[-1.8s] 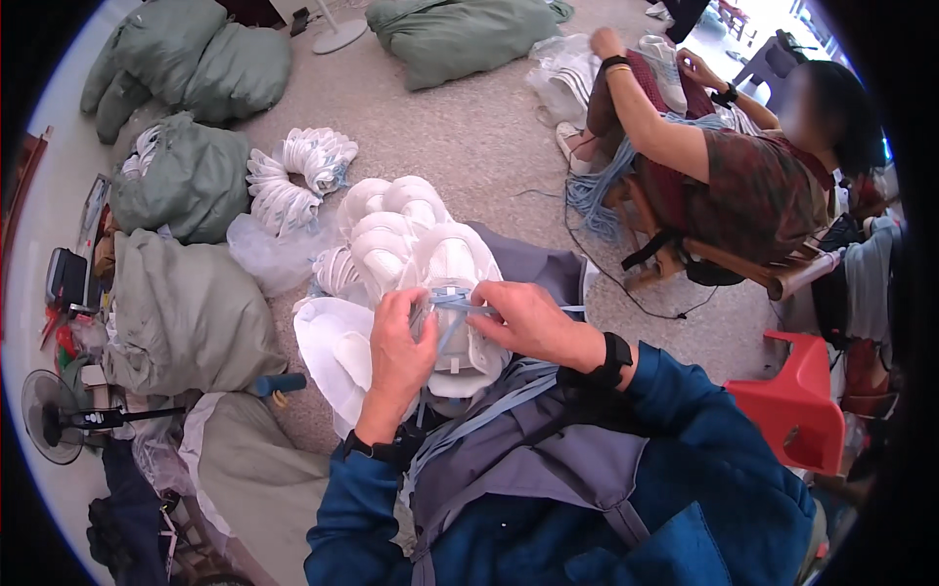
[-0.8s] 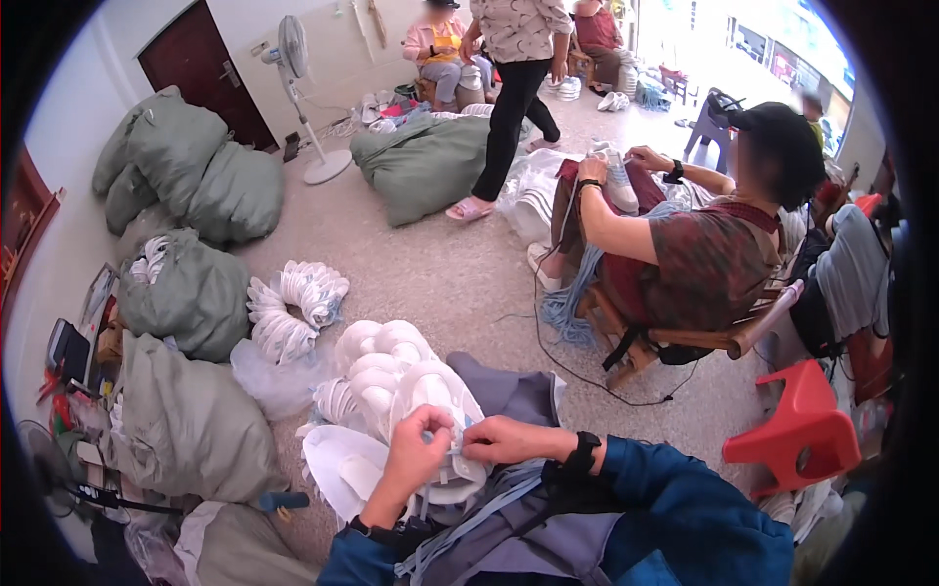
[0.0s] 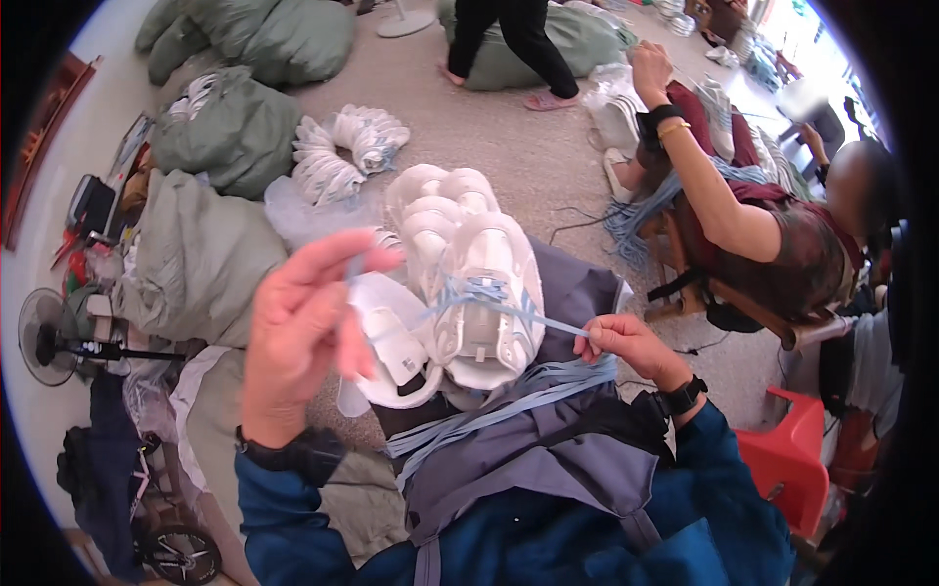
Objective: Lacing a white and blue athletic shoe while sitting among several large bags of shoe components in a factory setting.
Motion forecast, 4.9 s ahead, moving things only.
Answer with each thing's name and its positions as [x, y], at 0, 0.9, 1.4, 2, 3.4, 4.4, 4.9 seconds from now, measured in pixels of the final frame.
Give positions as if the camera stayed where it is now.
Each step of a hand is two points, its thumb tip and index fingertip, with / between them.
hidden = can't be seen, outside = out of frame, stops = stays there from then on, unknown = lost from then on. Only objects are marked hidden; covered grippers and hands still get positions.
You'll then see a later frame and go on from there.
left hand: [338, 287]/[367, 234] [246, 337]/[248, 332] [204, 379]/[204, 376] [384, 343]/[397, 345] [454, 293]/[451, 288] [458, 309]/[454, 297] [505, 340]/[500, 311]
right hand: [591, 327]/[584, 348] [728, 299]/[721, 317] [770, 353]/[765, 354] [577, 315]/[574, 315] [608, 273]/[605, 299] [770, 327]/[764, 323] [763, 349]/[762, 346]

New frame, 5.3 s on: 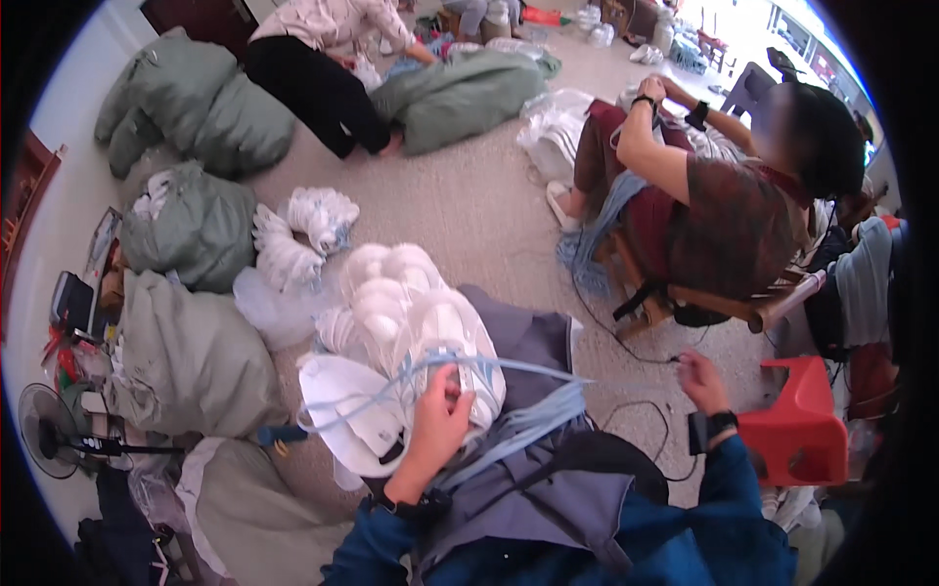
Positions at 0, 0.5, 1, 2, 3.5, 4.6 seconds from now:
left hand: [472, 394]/[461, 368] [475, 391]/[463, 366] [475, 390]/[467, 364] [327, 423]/[334, 413] [268, 450]/[268, 455] [429, 372]/[411, 366]
right hand: [691, 363]/[689, 355] [490, 363]/[488, 360] [479, 367]/[480, 362] [477, 372]/[482, 354] [479, 381]/[478, 368] [466, 402]/[458, 348]

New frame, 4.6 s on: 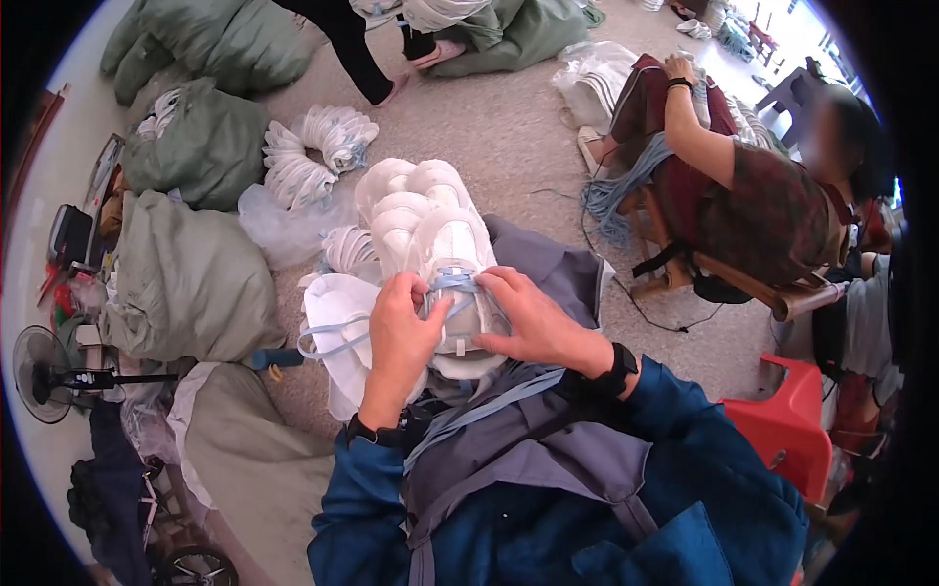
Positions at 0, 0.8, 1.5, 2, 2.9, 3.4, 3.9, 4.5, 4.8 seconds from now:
white and blue shoe upper: [455, 290] [454, 273] [467, 292] [461, 292] [471, 295] stops
light blue shoelace: [453, 283] [441, 283] [460, 290] [457, 287] [467, 294] stops
left hand: [444, 301]/[425, 293] [427, 301]/[426, 293] [420, 298]/[408, 280] [421, 293]/[418, 286] [418, 287]/[421, 286] [451, 309]/[436, 286] [444, 319]/[440, 295] [457, 306]/[462, 293] [446, 305]/[446, 295]
right hand: [482, 337]/[480, 278] [448, 305]/[448, 297] [661, 324]/[665, 323] [498, 298]/[496, 286] [551, 309]/[557, 305] [613, 327]/[621, 322] [494, 319]/[502, 307] [492, 320]/[497, 321] [512, 313]/[510, 303]

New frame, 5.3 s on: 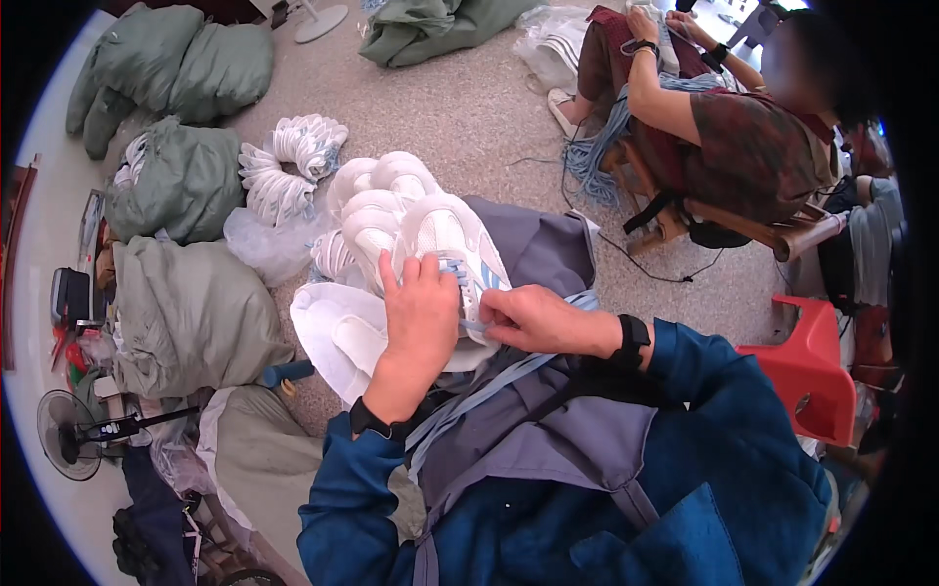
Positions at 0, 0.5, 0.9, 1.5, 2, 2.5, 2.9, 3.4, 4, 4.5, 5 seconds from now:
light blue shoelace: [455, 274] [464, 293] [442, 284] [451, 276] [455, 276] [409, 287] [442, 278] stops
left hand: [446, 301]/[444, 287] [453, 290]/[454, 279] [228, 338]/[235, 306] [239, 397]/[241, 394] [276, 371]/[285, 368] [397, 324]/[397, 328] [415, 292]/[415, 292] [413, 293]/[405, 293] [466, 323]/[452, 309] [484, 324]/[466, 295] [468, 313]/[470, 289]
right hand: [492, 337]/[494, 323] [496, 324]/[503, 323] [563, 286]/[573, 308] [736, 260]/[730, 270] [681, 266]/[675, 264] [454, 295]/[449, 297] [497, 292]/[493, 293] [498, 271]/[491, 268] [491, 285]/[484, 280] [489, 283]/[484, 277] [480, 309]/[483, 283]

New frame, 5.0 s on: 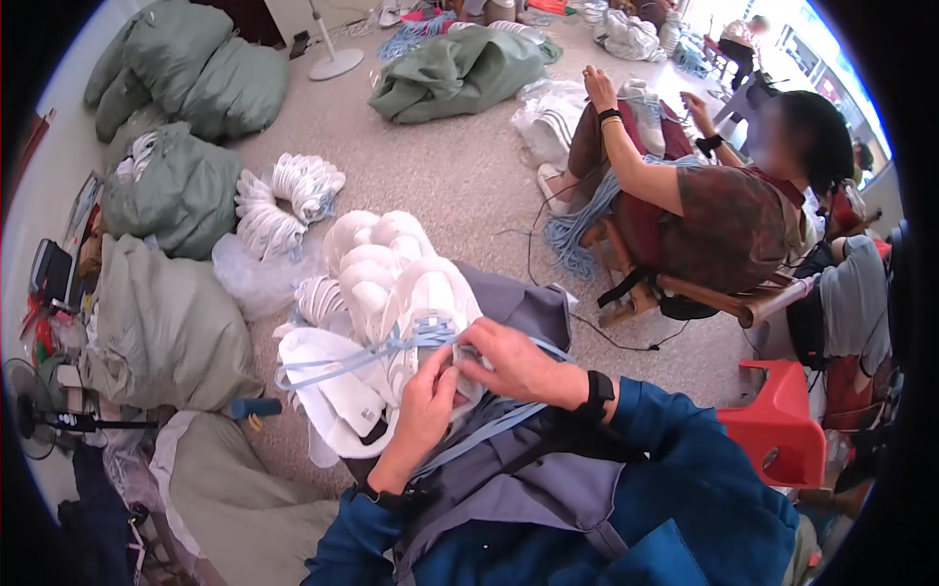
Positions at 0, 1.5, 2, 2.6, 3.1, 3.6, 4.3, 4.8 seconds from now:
white and blue shoe upper: [434, 325] [433, 339] [432, 354] [438, 350] [433, 338] [437, 342] stops
left hand: [452, 370]/[454, 348] [363, 408]/[353, 395] [423, 375]/[380, 340] [431, 377]/[384, 338] [421, 366]/[389, 320] [415, 387]/[376, 344] [345, 468]/[347, 465] [351, 451]/[352, 443]
right hand: [464, 367]/[470, 344] [460, 381]/[459, 343] [496, 299]/[499, 283] [501, 300]/[498, 281] [498, 289]/[497, 276] [501, 289]/[498, 279] stops

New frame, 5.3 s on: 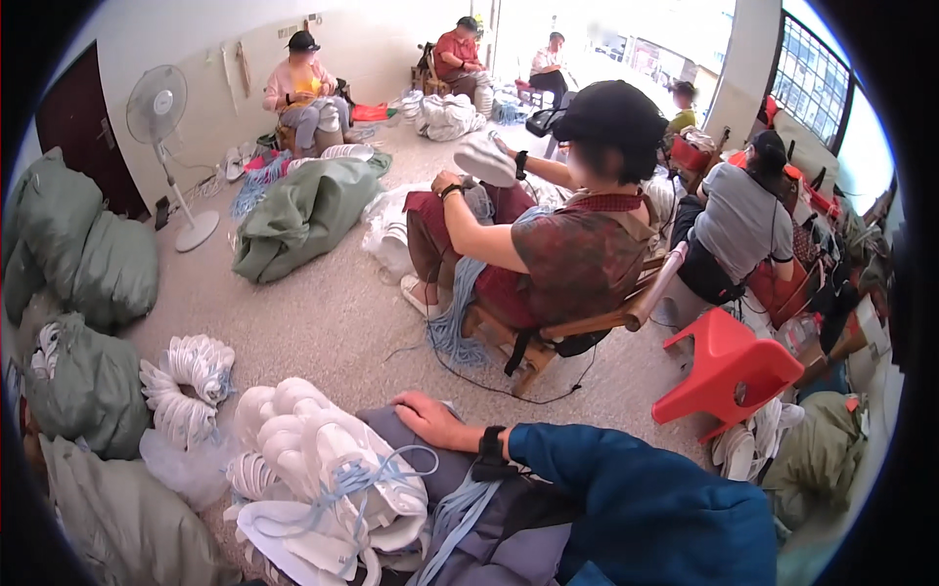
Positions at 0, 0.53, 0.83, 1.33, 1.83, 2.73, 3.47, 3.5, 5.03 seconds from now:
left hand: outside [394, 477]/[392, 477] outside outside [280, 577]/[273, 567] [370, 513]/[368, 510] outside [373, 584]/[349, 577] [335, 496]/[323, 488]
right hand: [403, 410]/[397, 402] [404, 409]/[398, 402] [406, 408]/[400, 400] [400, 407]/[396, 399] [438, 417]/[432, 417] [402, 500]/[403, 487] [403, 494]/[381, 461] [402, 495]/[380, 462] [440, 439]/[428, 432]

